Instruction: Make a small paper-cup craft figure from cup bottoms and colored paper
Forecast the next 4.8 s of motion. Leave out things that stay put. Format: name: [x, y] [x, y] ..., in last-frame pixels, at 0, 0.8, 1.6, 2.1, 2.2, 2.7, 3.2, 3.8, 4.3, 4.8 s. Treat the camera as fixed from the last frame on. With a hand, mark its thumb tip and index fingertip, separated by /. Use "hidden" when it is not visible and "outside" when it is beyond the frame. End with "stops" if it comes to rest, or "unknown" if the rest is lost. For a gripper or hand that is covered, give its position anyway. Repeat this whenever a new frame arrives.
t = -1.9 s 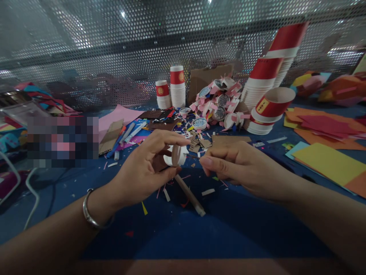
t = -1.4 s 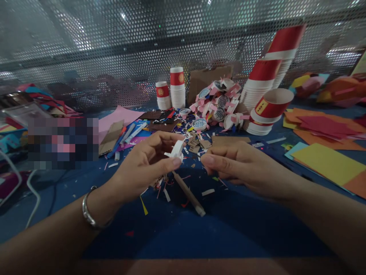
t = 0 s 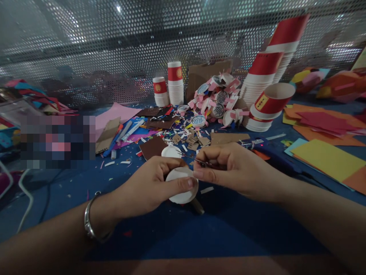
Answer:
white paper cup bottom: [182, 185] [183, 190] [181, 173] [180, 172] [181, 171] [183, 174] [181, 176] [179, 178] [177, 174] [178, 178]
small metal thread snips: [205, 163] [204, 164] [198, 150] [197, 157] [198, 157] [200, 161] stops
left hand: [201, 189]/[193, 188] [204, 190]/[198, 192] [194, 166]/[191, 177] [192, 166]/[194, 169] [192, 167]/[195, 169] [193, 171]/[196, 174] [195, 172]/[193, 182] [192, 175]/[188, 183] [188, 173]/[187, 175] [190, 178]/[187, 183]
right hand: [191, 181]/[199, 178] [191, 183]/[200, 180] [196, 160]/[199, 167] [193, 169]/[198, 168] [193, 169]/[198, 169] [194, 171]/[205, 175] [194, 175]/[206, 178] [192, 172]/[203, 179] [192, 165]/[203, 175] [191, 169]/[205, 178]

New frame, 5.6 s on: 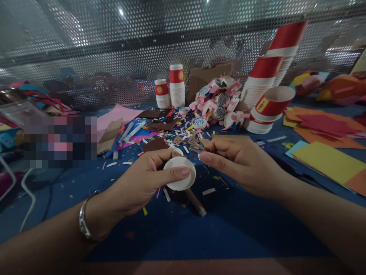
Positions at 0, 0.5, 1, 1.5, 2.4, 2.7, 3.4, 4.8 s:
white paper cup bottom: [180, 173] [180, 170] [178, 164] [185, 169] [186, 171] [185, 171] [185, 170] [195, 163]
small metal thread snips: [200, 151] [198, 153] [199, 155] [200, 156] [201, 158] [201, 159] [199, 151] [206, 149]
left hand: [193, 170]/[189, 169] [194, 167]/[188, 170] [189, 161]/[185, 165] [193, 163]/[197, 164] [194, 165]/[197, 166] [193, 164]/[196, 167] [190, 161]/[183, 162] [175, 140]/[179, 135]
right hand: [199, 154]/[216, 167] [195, 157]/[205, 169] [195, 161]/[203, 169] [196, 165]/[207, 172] [196, 167]/[211, 176] [197, 166]/[214, 177] [195, 158]/[208, 169] [196, 164]/[200, 165]

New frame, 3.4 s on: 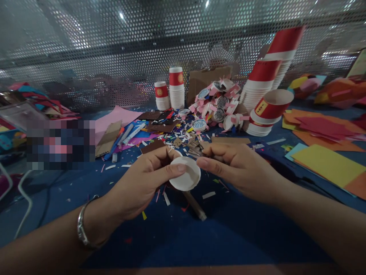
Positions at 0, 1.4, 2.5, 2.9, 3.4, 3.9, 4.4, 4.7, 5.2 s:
white paper cup bottom: [185, 173] [195, 166] [198, 174] [195, 175] [178, 153] [175, 155] [178, 154] [186, 159] [189, 162]
small metal thread snips: [199, 154] [206, 152] [206, 153] [207, 153] [203, 147] [197, 159] [201, 147] [204, 151] [206, 149]
left hand: [190, 164]/[183, 165] [175, 143]/[179, 138] [194, 170]/[187, 178] [195, 178]/[184, 181] [183, 167]/[183, 139] [178, 170]/[184, 141] [183, 165]/[179, 139] [188, 172]/[189, 142] [192, 182]/[190, 145]
right hand: [195, 161]/[208, 172] [196, 167]/[200, 168] [194, 167]/[200, 167] [197, 165]/[199, 163] [201, 152]/[203, 163] [198, 161]/[197, 175] [200, 152]/[204, 166] [195, 164]/[201, 166] [197, 162]/[203, 164]

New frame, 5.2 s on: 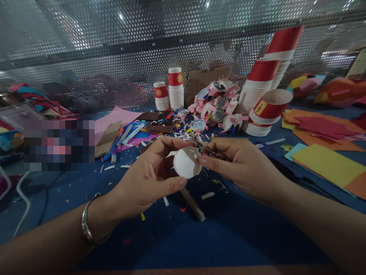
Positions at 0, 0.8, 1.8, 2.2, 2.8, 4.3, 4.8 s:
white paper cup bottom: [188, 163] [191, 174] [174, 156] [176, 157] [175, 157] [178, 159] [177, 168]
small metal thread snips: [205, 150] [204, 153] [194, 165] [194, 167] [193, 167] [196, 162] [199, 155]
left hand: [191, 183]/[189, 146] [192, 185]/[197, 155] [179, 173]/[180, 145] [176, 174]/[183, 147] [184, 174]/[181, 147] [180, 177]/[183, 147] [185, 164]/[178, 145]
right hand: [196, 162]/[201, 164] [198, 162]/[212, 170] [189, 174]/[197, 178] [190, 174]/[206, 185] [191, 171]/[209, 184] [196, 164]/[216, 181] [197, 161]/[214, 172]

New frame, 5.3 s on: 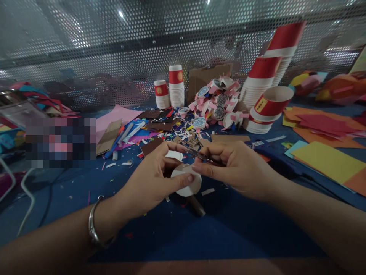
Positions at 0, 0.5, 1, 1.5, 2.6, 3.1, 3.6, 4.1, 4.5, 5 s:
white paper cup bottom: [186, 180] [188, 181] [187, 180] [183, 176] [181, 173] [178, 165] [174, 160] [171, 152] [168, 153] [174, 157]
small metal thread snips: [200, 156] [201, 156] [204, 156] [200, 152] [201, 156] [200, 159] [193, 153] [191, 153] [191, 157] [188, 161]
left hand: [199, 176]/[186, 153] [199, 175]/[188, 155] [199, 174]/[186, 153] [194, 172]/[186, 154] [193, 172]/[186, 152] [193, 165]/[187, 163] [184, 156]/[182, 157] [174, 154]/[163, 155] [167, 156]/[156, 159] [176, 159]/[165, 165]
right hand: [192, 170]/[199, 172] [192, 165]/[198, 170] [189, 163]/[197, 169] [186, 165]/[196, 169] [188, 164]/[198, 170] [187, 164]/[195, 172] [193, 157]/[201, 167] [193, 154]/[202, 172] [190, 159]/[202, 175] [187, 165]/[204, 180]

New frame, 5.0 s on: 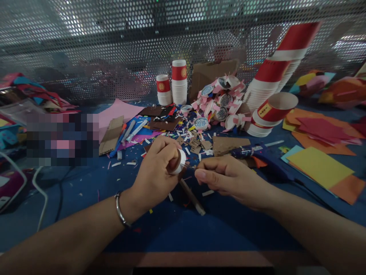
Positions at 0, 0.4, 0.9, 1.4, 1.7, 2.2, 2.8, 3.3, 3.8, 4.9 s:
white paper cup bottom: [179, 162] [178, 163] [179, 163] [184, 175] [187, 181] [188, 179] [184, 177] [185, 173] [187, 173] [185, 166]
small metal thread snips: [193, 168] [193, 168] [195, 165] [204, 159] [204, 163] [206, 158] [205, 163] [206, 160] [206, 155] [200, 159]
left hand: [180, 163]/[171, 171] [183, 165]/[179, 167] [180, 166]/[179, 166] [195, 171]/[189, 173] [200, 178]/[195, 181] [201, 177]/[194, 181] [201, 175]/[194, 177] [200, 171]/[194, 171] [198, 167]/[194, 168] [191, 162]/[185, 164]
right hand: [194, 175]/[206, 185] [193, 175]/[208, 186] [196, 172]/[211, 183] [195, 170]/[205, 172] [193, 173]/[199, 175] [195, 172]/[202, 173] [193, 176]/[202, 176] [193, 171]/[202, 173] [197, 168]/[201, 169] [198, 166]/[200, 171]

